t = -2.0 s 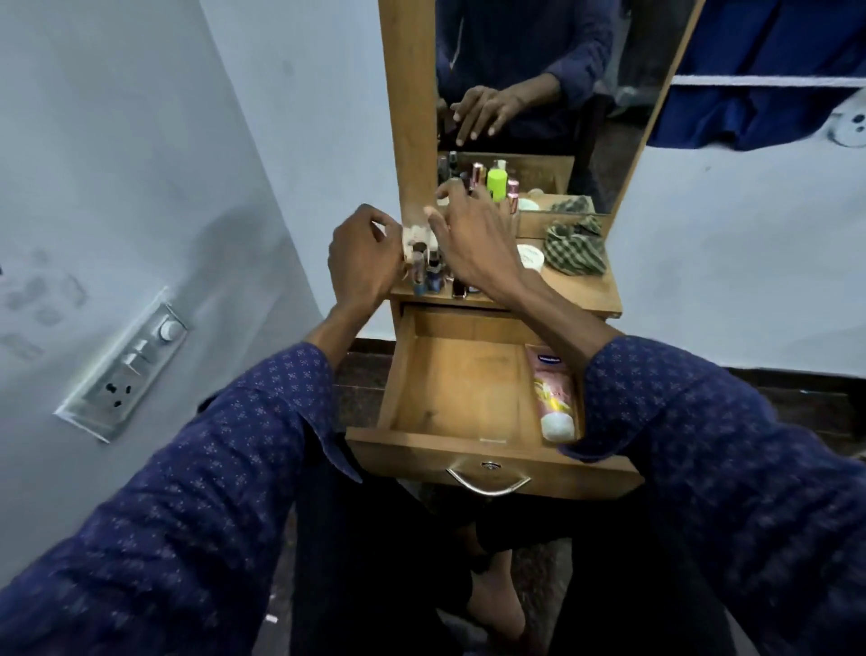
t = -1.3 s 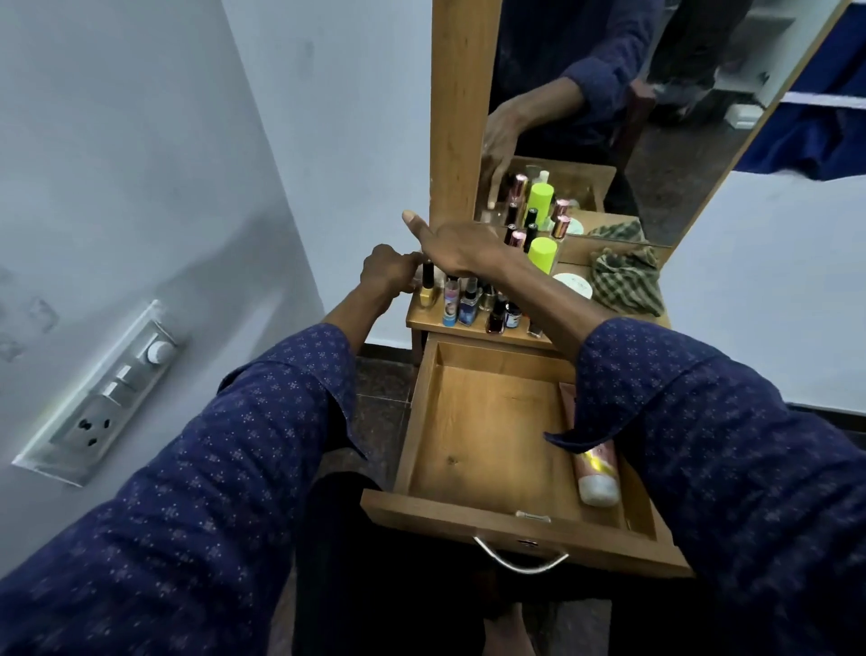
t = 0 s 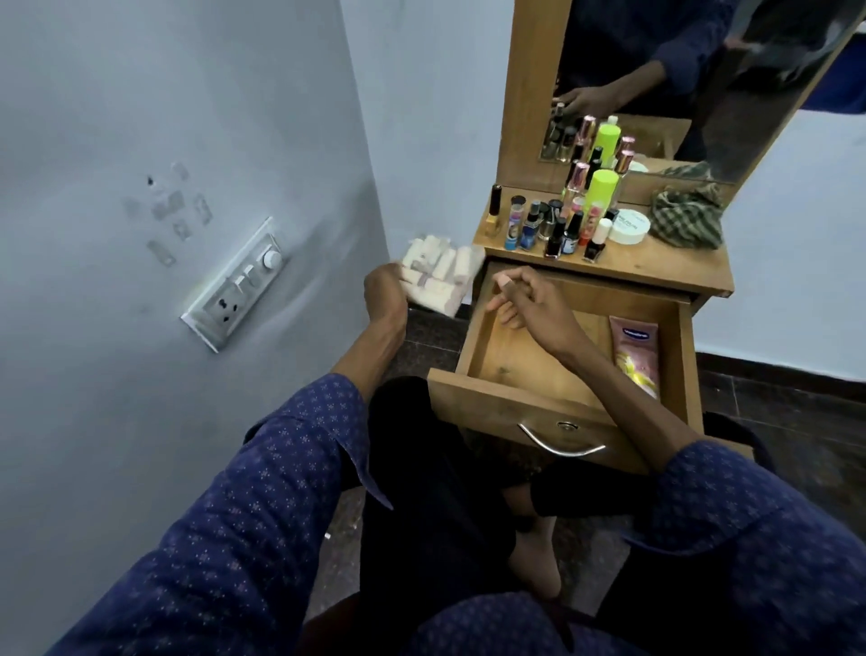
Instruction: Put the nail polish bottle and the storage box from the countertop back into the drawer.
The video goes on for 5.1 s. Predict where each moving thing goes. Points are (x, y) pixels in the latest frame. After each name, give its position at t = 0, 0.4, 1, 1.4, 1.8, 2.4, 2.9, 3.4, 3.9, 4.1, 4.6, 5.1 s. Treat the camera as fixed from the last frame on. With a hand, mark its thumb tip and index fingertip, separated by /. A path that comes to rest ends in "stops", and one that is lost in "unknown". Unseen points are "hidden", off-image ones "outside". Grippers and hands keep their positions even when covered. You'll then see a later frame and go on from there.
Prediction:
clear plastic storage box: (437, 275) (522, 304) (523, 319) stops
gold nail polish with black cap: (492, 210) (492, 210) (492, 210) (492, 210) (492, 210) (492, 210) (491, 212) (489, 219) (483, 229) (482, 223) (489, 244) (502, 328)
blue nail polish bottle: (529, 229) (529, 229) (529, 229) (529, 229) (529, 229) (529, 229) (529, 229) (529, 229) (529, 229) (529, 229) (535, 248) (572, 319)
left hand: (406, 282)/(425, 277) (479, 283)/(482, 295) (504, 330)/(496, 297) (510, 335)/(497, 299) (507, 307)/(500, 294) (493, 185)/(484, 166) (498, 191)/(491, 186) (485, 194)/(484, 191) (476, 205)/(477, 201) (476, 200)/(476, 195) (484, 220)/(483, 215) (509, 310)/(507, 303)
right hand: (503, 279)/(494, 282) (557, 309)/(551, 304) (544, 316)/(558, 319) (562, 327)/(558, 323) (565, 332)/(563, 341) (549, 182)/(539, 179) (557, 179)/(546, 173) (596, 194)/(586, 190) (564, 188)/(563, 185) (538, 195)/(533, 187) (545, 235)/(550, 225) (578, 303)/(583, 300)

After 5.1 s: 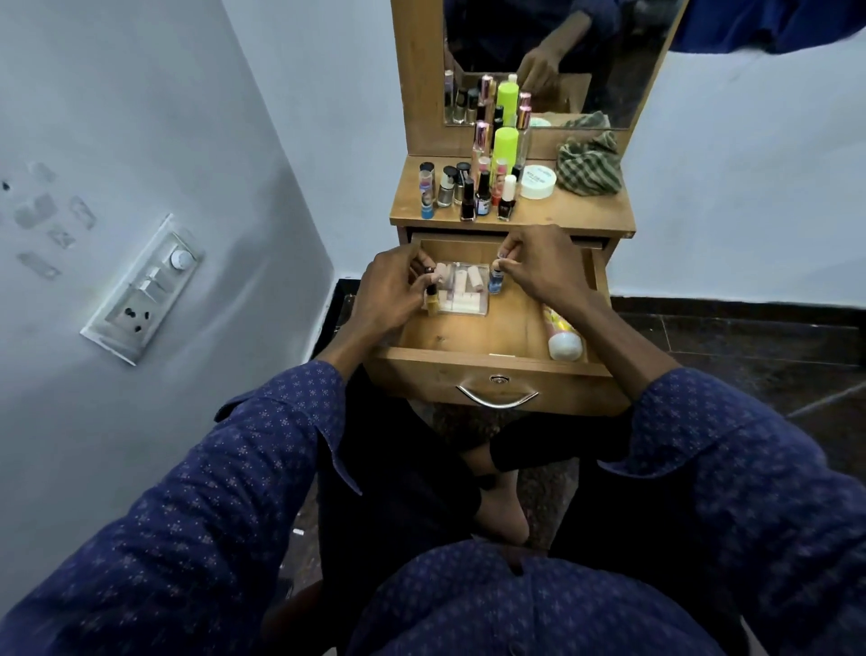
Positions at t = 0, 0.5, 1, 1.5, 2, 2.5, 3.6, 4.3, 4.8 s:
gold nail polish with black cap: (432, 296) (418, 312) stops
dark nail polish with white cap: (507, 197) (507, 197) (507, 197) (507, 197) (507, 197) (507, 205) (493, 226) (462, 275) (440, 327)
maroon nail polish with black cap: (468, 203) (468, 203) (468, 203) (468, 203) (468, 203) (468, 203) (451, 240) (428, 283) (417, 327)
left hand: (435, 278)/(431, 271) (422, 296)/(420, 290) (428, 298)/(422, 290) (468, 208)/(460, 188) (433, 163)/(440, 144) (453, 157)/(444, 156) (441, 212)/(439, 210) (445, 258)/(420, 266) (435, 323)/(411, 317)
right hand: (499, 262)/(504, 259) (509, 273)/(513, 273) (508, 268)/(522, 271) (523, 194)/(532, 178) (509, 191)/(515, 173) (507, 189)/(515, 182) (506, 209)/(503, 200) (469, 260)/(467, 250) (457, 321)/(437, 317)

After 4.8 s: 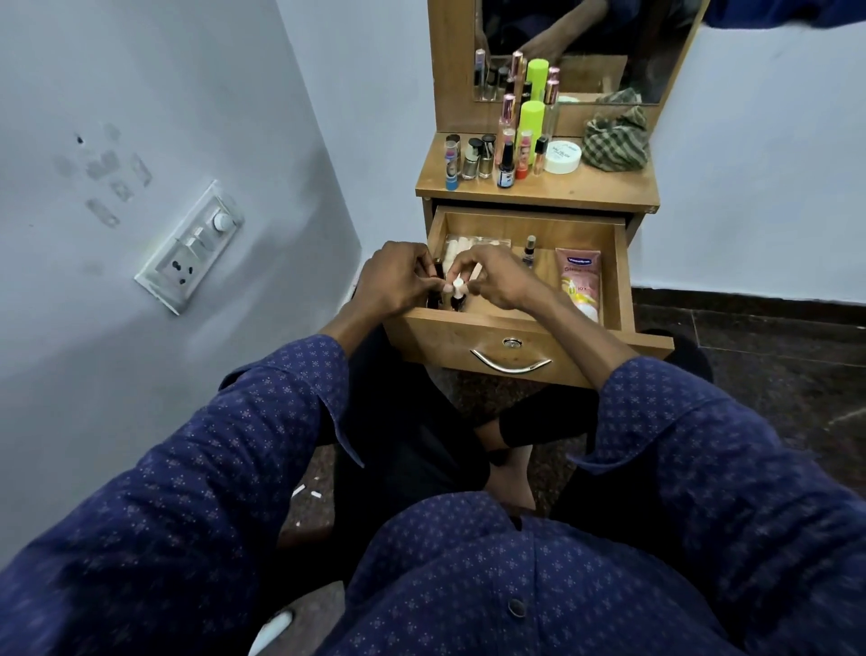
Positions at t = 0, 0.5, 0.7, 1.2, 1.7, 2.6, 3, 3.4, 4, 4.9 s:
black-capped nail polish with pale blue label: (506, 169) (506, 169) (506, 169) (506, 169) (506, 169) (506, 169) (506, 169) (505, 170) (481, 254) (462, 298)
left hand: (453, 289)/(430, 282) (446, 288)/(426, 277) (443, 286)/(429, 275) (440, 294)/(434, 282) (438, 292)/(434, 280) (467, 268)/(447, 256) (488, 180)/(479, 176) (485, 187)/(482, 184) (451, 236)/(447, 234) (455, 240)/(448, 242)
right hand: (474, 289)/(455, 284) (473, 290)/(452, 283) (467, 305)/(454, 284) (461, 305)/(453, 293) (447, 314)/(452, 292) (505, 270)/(493, 265) (529, 182)/(524, 173) (510, 164)/(507, 138) (485, 241)/(486, 231) (470, 294)/(466, 282)

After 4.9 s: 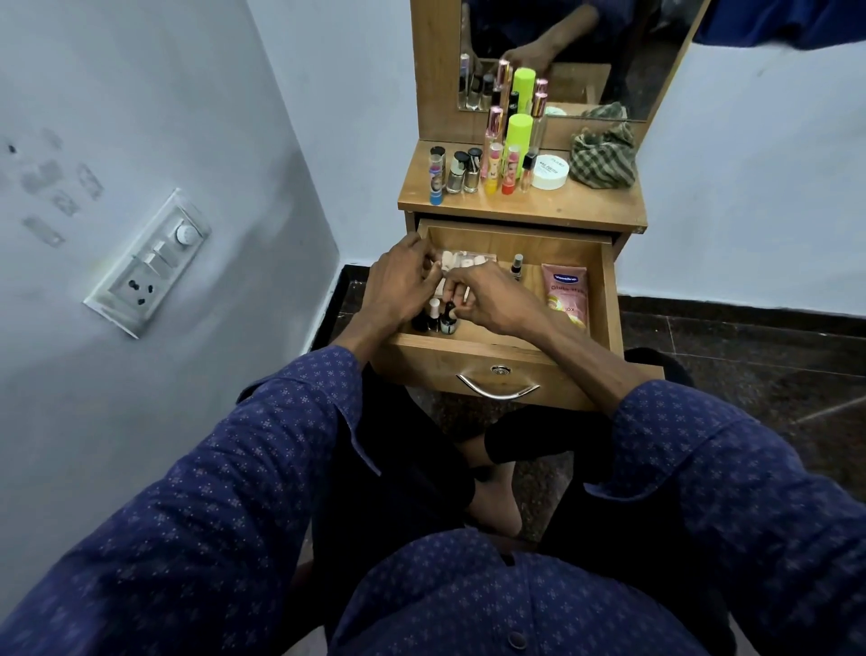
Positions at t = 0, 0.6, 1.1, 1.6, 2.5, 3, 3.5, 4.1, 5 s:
green nail polish with black cap: hidden hidden hidden hidden (489, 67) (492, 183) (458, 273) (443, 289) hidden
pale nail polish with black cap: hidden hidden hidden hidden (514, 49) (514, 185) (488, 287) (476, 308) (449, 295)
left hand: (441, 259)/(433, 260) (470, 190)/(461, 192) (490, 84)/(494, 86) (489, 116)/(493, 116) (470, 53)/(486, 35) (472, 161)/(492, 153) (445, 256)/(458, 249) (436, 276)/(446, 270) (433, 292)/(440, 283)
right hand: (457, 316)/(453, 304) (492, 223)/(490, 223) (541, 91)/(529, 91) (526, 102)/(507, 99) (524, 14)/(526, 1) (518, 142)/(520, 134) (511, 267)/(478, 264) (493, 301)/(473, 295) (460, 294)/(453, 285)

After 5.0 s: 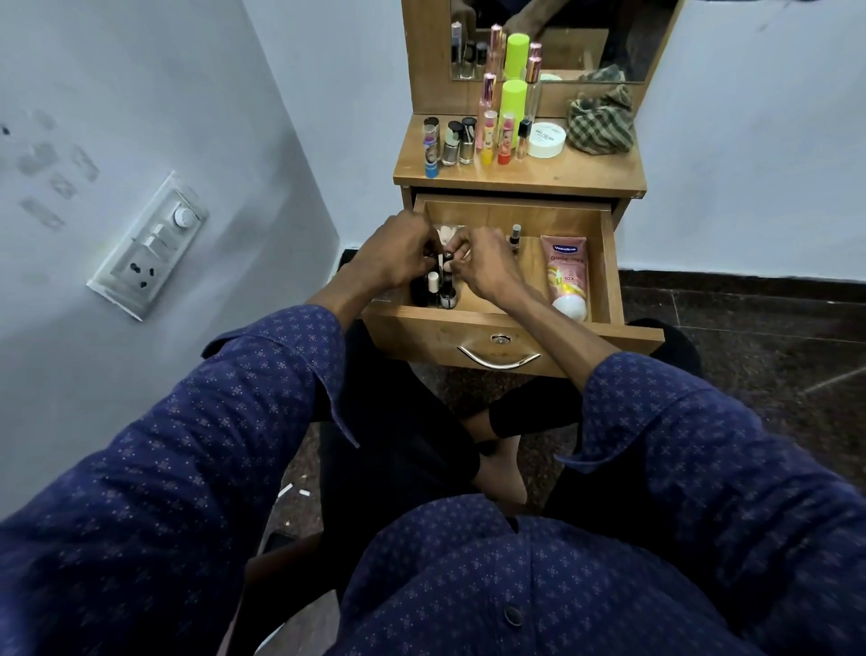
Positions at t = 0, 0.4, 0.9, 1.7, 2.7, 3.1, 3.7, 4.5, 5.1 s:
blue nail polish bottle: (514, 239) (514, 239) (514, 239) (512, 248) (459, 272) stops
left hand: (431, 264)/(439, 255) (435, 265)/(440, 238) (443, 279)/(445, 236) (455, 303)/(446, 239) (452, 301)/(443, 251) (463, 288)/(446, 244) (443, 162)/(431, 160) (416, 90)/(432, 90) (411, 132)/(431, 119)
right hand: (458, 266)/(451, 258) (477, 280)/(469, 258) (456, 309)/(460, 292) (517, 247)/(534, 223) (466, 277)/(469, 264) (475, 287)/(474, 266) (487, 175)/(491, 171) (493, 115)/(471, 85) (479, 135)/(482, 120)

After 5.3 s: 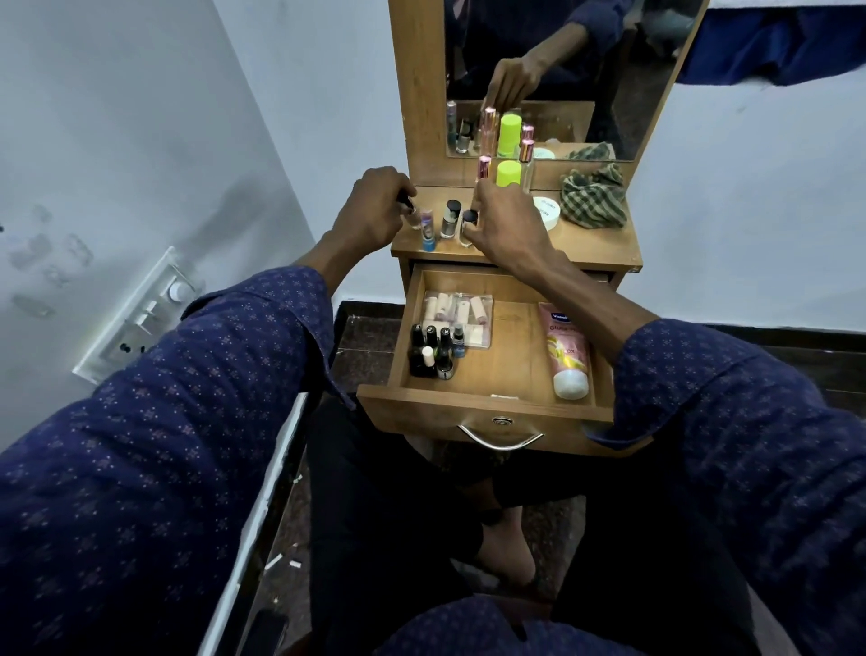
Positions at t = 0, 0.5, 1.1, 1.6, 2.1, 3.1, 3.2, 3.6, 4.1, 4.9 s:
small pinkish glass polish bottle: (410, 214) (406, 285) (418, 362) hidden hidden hidden hidden hidden hidden hidden
small clear glass polish bottle: (467, 229) (464, 292) (446, 355) (430, 366) hidden hidden hidden hidden hidden hidden
small silver glitter polish bottle: (449, 220) (449, 220) (449, 220) (449, 220) (449, 220) (458, 230) (466, 241) (477, 363) (458, 371) (448, 366)
left hand: (392, 213)/(408, 196) (386, 265)/(390, 271) (415, 373)/(418, 358) (417, 381)/(417, 366) (427, 383)/(420, 364) (430, 385)/(419, 367) (432, 384)/(420, 367) (431, 385)/(419, 368) (432, 382)/(421, 367) (437, 381)/(427, 367)
right hand: (471, 224)/(479, 208) (470, 286)/(486, 281) (445, 371)/(449, 356) (434, 373)/(438, 359) (447, 361)/(450, 356) (467, 229)/(471, 219) (472, 234)/(476, 225) (473, 359)/(474, 353) (464, 381)/(461, 375) (446, 382)/(467, 374)

